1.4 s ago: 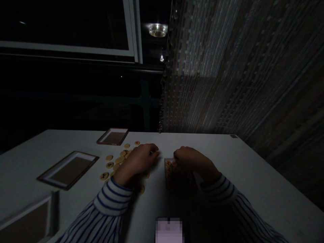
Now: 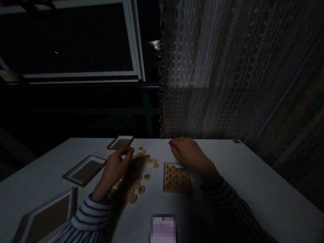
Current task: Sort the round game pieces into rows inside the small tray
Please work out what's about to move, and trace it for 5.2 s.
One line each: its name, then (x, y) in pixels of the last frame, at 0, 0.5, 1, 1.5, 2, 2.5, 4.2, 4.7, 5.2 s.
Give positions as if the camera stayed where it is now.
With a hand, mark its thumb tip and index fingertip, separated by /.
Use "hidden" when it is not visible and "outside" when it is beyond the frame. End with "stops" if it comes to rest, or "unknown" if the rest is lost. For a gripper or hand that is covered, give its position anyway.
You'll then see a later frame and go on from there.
left hand: (134, 150)/(134, 149) (112, 162)/(114, 160) (113, 163)/(117, 165) (118, 164)/(121, 167) (126, 167)/(129, 163) (129, 166)/(132, 161) (115, 162)/(117, 159) unknown
right hand: (171, 146)/(170, 147) (161, 150)/(160, 148) (134, 165)/(136, 164) (132, 167)/(136, 165) (132, 160)/(133, 161) (132, 159)/(132, 164) (139, 170)/(141, 168) (138, 169)/(140, 167) (135, 160)/(137, 160)

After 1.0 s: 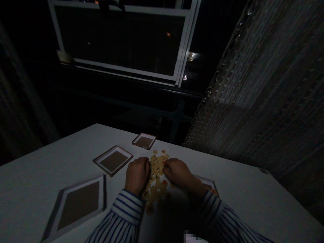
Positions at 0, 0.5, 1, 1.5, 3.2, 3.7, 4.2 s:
left hand: (148, 162)/(149, 164) (151, 164)/(152, 167) (158, 168)/(160, 165) (164, 169)/(165, 164) (149, 160)/(147, 158) unknown
right hand: (165, 169)/(165, 168) (161, 169)/(163, 168) (165, 163)/(163, 164) (166, 163)/(164, 167) (168, 175)/(168, 173) (168, 174)/(168, 172) (164, 163)/(164, 163)

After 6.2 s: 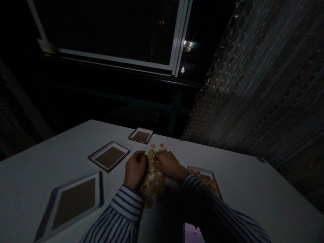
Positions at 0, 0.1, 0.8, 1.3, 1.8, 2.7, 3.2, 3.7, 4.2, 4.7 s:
round wooden piece with black character: hidden hidden (156, 156) (138, 151) (131, 161) hidden hidden hidden (132, 164) (132, 164)
left hand: (145, 155)/(145, 153) (145, 155)/(146, 153) (156, 156)/(157, 153) (140, 150)/(138, 147) (136, 160)/(134, 162) (144, 162)/(146, 160) (152, 167)/(152, 165) (151, 164)/(151, 163) (154, 163)/(155, 164) (155, 163)/(155, 163)
right hand: (155, 163)/(155, 160) (155, 162)/(156, 160) (158, 154)/(156, 155) (159, 152)/(156, 152) (162, 153)/(159, 152) (160, 164)/(157, 165) (160, 168)/(156, 169) (169, 156)/(165, 154) (166, 163)/(163, 162) (165, 164)/(162, 163)

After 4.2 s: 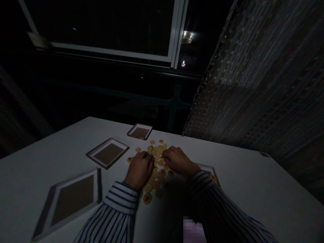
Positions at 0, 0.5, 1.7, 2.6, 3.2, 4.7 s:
round wooden piece with black character: hidden hidden (158, 155) (157, 152) (151, 148) hidden
left hand: (153, 159)/(154, 160) (154, 159)/(155, 159) (160, 158)/(159, 152) (156, 153)/(156, 150) (152, 152)/(152, 149) (154, 154)/(154, 152)
right hand: (166, 159)/(162, 159) (164, 160)/(162, 160) (160, 152)/(158, 152) (158, 156)/(155, 149) (165, 158)/(163, 154) (166, 155)/(167, 155)

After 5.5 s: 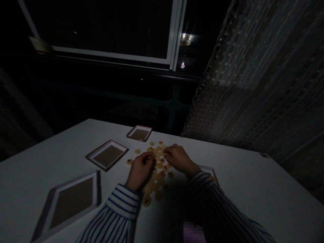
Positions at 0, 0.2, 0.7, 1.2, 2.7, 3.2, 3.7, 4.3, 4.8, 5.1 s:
round wooden piece with black character: hidden hidden hidden hidden hidden hidden hidden (168, 153) (163, 157) (162, 158)
right hand: (166, 155)/(164, 154) (164, 152)/(162, 150) (161, 153)/(159, 151) (160, 154)/(157, 153) (167, 155)/(167, 152) (165, 157)/(166, 155) (170, 159)/(171, 154) (170, 153)/(168, 153) (166, 153)/(164, 155) (164, 155)/(162, 157)

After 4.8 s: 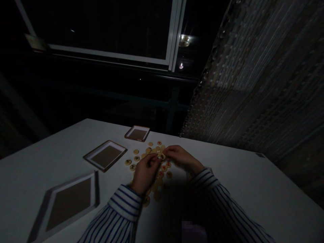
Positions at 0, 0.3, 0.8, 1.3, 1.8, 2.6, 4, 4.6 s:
round wooden piece with black character: (162, 157) (161, 158) (160, 157) (160, 158) (158, 156) (170, 157) hidden hidden
right hand: (164, 153)/(163, 155) (162, 155)/(161, 157) (162, 155)/(160, 155) (161, 153)/(159, 154) (159, 159)/(156, 154) (170, 159)/(171, 158) (188, 150)/(183, 147) (186, 151)/(182, 148)

